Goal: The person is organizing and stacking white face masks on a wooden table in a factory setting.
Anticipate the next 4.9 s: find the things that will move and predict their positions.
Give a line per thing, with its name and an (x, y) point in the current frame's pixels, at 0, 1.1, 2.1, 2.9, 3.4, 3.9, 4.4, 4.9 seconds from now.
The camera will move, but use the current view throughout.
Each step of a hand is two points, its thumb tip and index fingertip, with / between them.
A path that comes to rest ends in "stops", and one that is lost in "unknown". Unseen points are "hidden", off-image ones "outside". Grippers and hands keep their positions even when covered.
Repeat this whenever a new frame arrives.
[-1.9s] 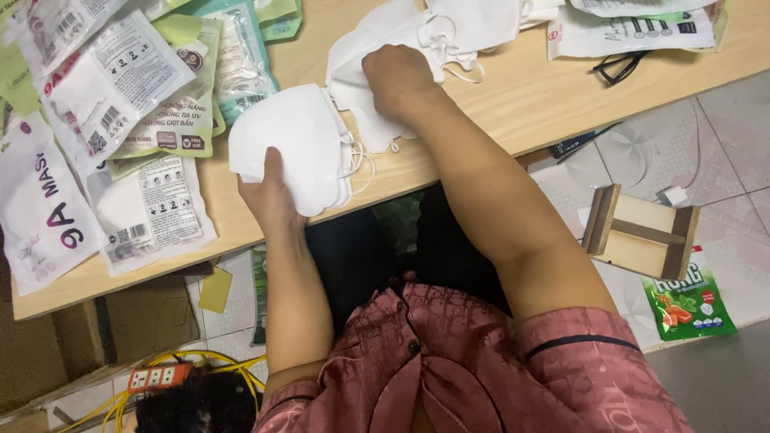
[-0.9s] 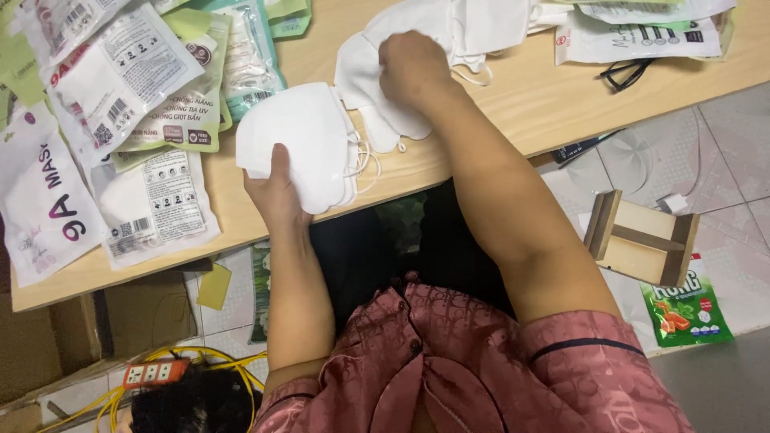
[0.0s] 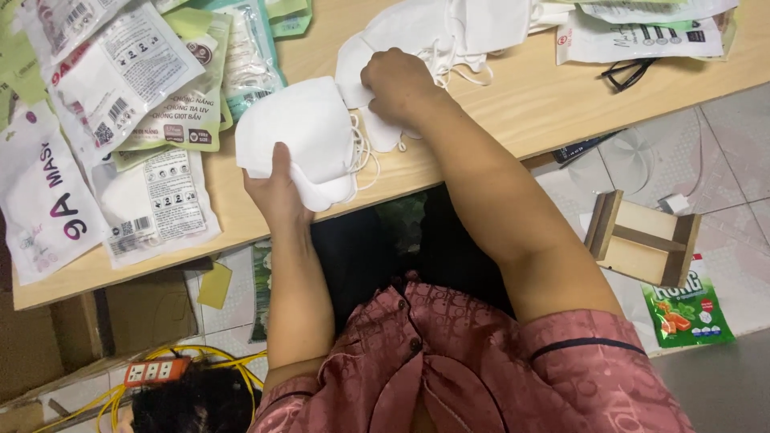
white folded face mask: (365, 78) (298, 122) hidden hidden hidden hidden hidden hidden
white folded face mask: hidden hidden (379, 85) (370, 90) (310, 109) (295, 125) hidden hidden
white folded face mask: hidden hidden hidden hidden (394, 95) (370, 97) stops
left hand: (280, 145)/(257, 136) (282, 143)/(260, 136) (268, 133)/(258, 128) (283, 145)/(253, 134) (269, 136)/(251, 128) (282, 146)/(250, 137) stops
right hand: (382, 100)/(383, 98) (327, 109)/(328, 124) (316, 145)/(311, 143) (380, 91)/(376, 82) (320, 135)/(311, 131) (395, 118)/(391, 109) (391, 107)/(389, 96) (388, 93)/(383, 85)

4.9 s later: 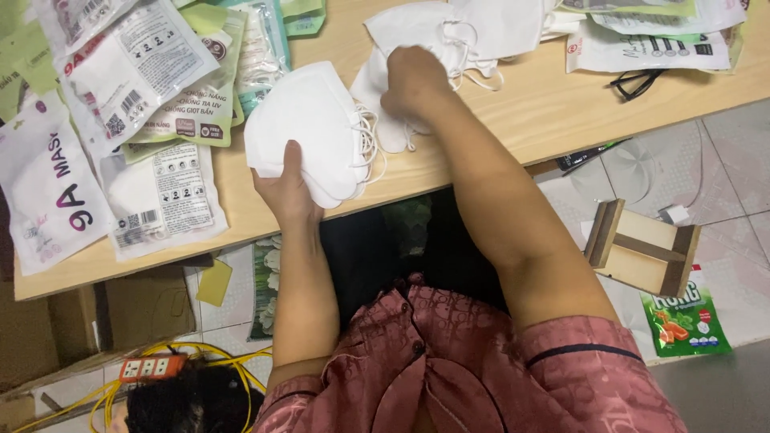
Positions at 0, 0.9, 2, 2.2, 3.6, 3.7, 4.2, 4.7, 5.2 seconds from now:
stack of white face masks: (307, 135) (311, 129) (296, 131) (298, 131) (315, 134) (315, 134) (315, 135) (316, 134) (324, 131)
white folded face mask: (383, 96) (311, 119) hidden hidden hidden hidden hidden hidden hidden
white folded face mask: hidden hidden (385, 100) (382, 99) (313, 124) hidden hidden hidden hidden
left hand: (292, 142)/(266, 135) (279, 132)/(260, 139) (267, 148)/(255, 139) (267, 148)/(252, 139) (297, 143)/(271, 130) (297, 142)/(273, 129) (298, 143)/(273, 131) (299, 141)/(275, 130) (310, 133)/(266, 119)
right hand: (398, 94)/(393, 87) (355, 112)/(356, 108) (399, 98)/(399, 92) (381, 115)/(388, 95) (429, 98)/(421, 80) (430, 98)/(425, 76) (428, 82)/(432, 72) (446, 73)/(441, 56) (452, 57)/(444, 29)

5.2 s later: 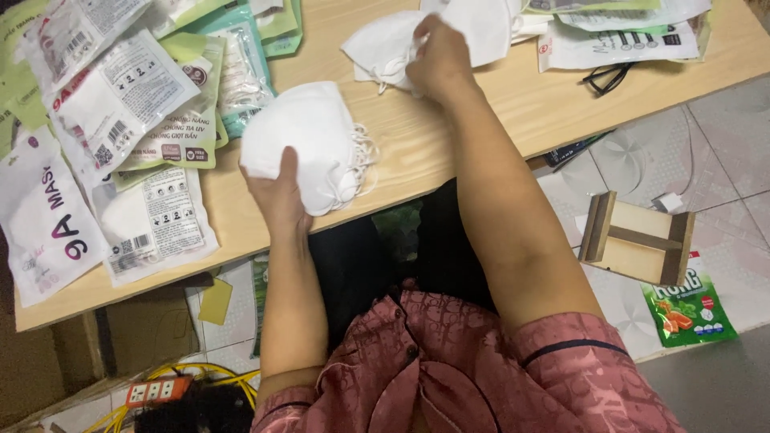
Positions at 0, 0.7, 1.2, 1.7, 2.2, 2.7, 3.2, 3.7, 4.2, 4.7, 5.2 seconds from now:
stack of white face masks: (303, 144) (377, 103) stops
white folded face mask: (385, 43) outside (356, 71) (294, 76) (323, 79) (299, 69) (290, 69) (296, 74) (292, 80) (280, 82) (276, 73)
white folded face mask: hidden hidden hidden (364, 86) (346, 60) hidden hidden hidden hidden hidden hidden
white folded face mask: hidden hidden hidden hidden hidden (371, 88) (370, 88) (374, 84) (366, 83) (359, 54) (284, 60)
left hand: (291, 147)/(250, 137) (344, 92)/(349, 81) (317, 78)/(311, 72) (287, 83)/(284, 90) (289, 77)/(285, 65) (277, 82)/(273, 72) (273, 77)/(274, 61) (278, 80)/(280, 64) (267, 78)/(276, 61) (259, 78)/(265, 64) (260, 81)/(251, 65)
right hand: (426, 64)/(417, 38) outside (404, 47)/(398, 45) (378, 90)/(399, 60) (375, 31)/(377, 22) (383, 29)/(381, 21) (396, 80)/(394, 70) (403, 51)/(396, 46) (398, 69)/(400, 47) (391, 20)/(401, 19) (374, 27)/(373, 29)

